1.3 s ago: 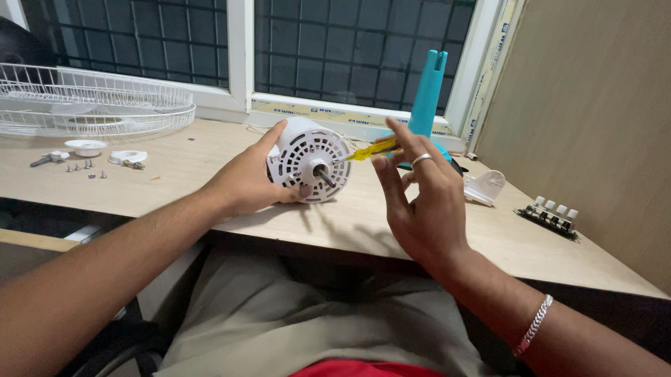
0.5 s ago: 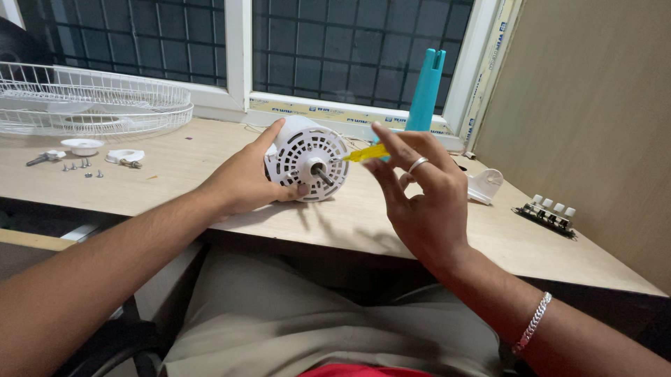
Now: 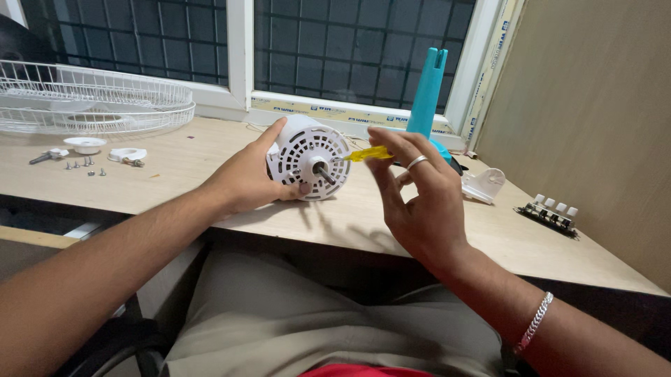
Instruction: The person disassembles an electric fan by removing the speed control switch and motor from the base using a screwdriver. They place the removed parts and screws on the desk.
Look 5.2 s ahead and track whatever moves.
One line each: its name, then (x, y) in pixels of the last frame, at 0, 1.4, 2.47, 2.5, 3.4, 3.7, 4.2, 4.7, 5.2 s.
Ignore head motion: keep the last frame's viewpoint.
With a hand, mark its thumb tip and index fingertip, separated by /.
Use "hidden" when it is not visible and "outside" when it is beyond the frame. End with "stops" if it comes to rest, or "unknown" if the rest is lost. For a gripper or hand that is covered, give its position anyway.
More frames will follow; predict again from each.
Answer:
right hand: (371, 165)/(370, 128) (382, 152)/(391, 142) (392, 147)/(395, 138) (392, 147)/(394, 138) (381, 154)/(390, 141) (379, 162)/(374, 131) (359, 177)/(349, 145) (360, 178)/(347, 148) (362, 171)/(355, 139)

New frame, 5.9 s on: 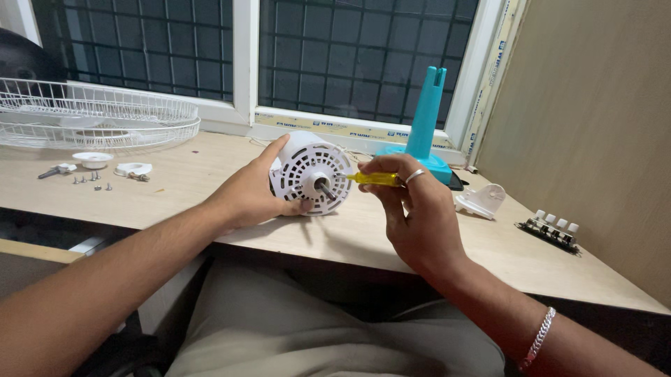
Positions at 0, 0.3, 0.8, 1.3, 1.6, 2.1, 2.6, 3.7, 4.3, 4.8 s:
yellow screwdriver: (369, 178) (370, 182) (377, 171) (383, 169) (384, 167) (385, 168) (387, 172) (349, 185) (348, 186) (377, 179)
right hand: (372, 188)/(369, 168) (363, 194)/(362, 175) (382, 175)/(382, 159) (389, 171)/(392, 158) (390, 170)/(392, 155) (389, 172)/(391, 153) (401, 168)/(399, 158) (345, 192)/(350, 180) (343, 196)/(349, 176) (352, 180)/(362, 164)

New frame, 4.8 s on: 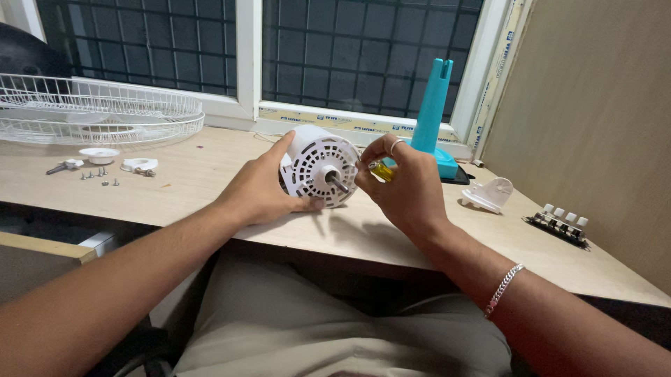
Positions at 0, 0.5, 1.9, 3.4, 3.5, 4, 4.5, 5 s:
white fan motor: (321, 168) (320, 166) (313, 164) (312, 157) stops
yellow screwdriver: (382, 171) (380, 174) (342, 174) (337, 188) stops
small metal screw: (356, 168) (351, 161) hidden (152, 175) (150, 177) hidden hidden hidden
left hand: (325, 216)/(290, 133) (319, 171)/(289, 106) (137, 144)/(128, 133) (138, 173)/(149, 171) (134, 169)/(146, 169) (154, 179)/(147, 175) (154, 169)/(148, 170) (145, 179)/(136, 180)
right hand: (356, 171)/(366, 155) (355, 170)/(362, 145) (324, 189)/(338, 165) (326, 204)/(340, 198) stops

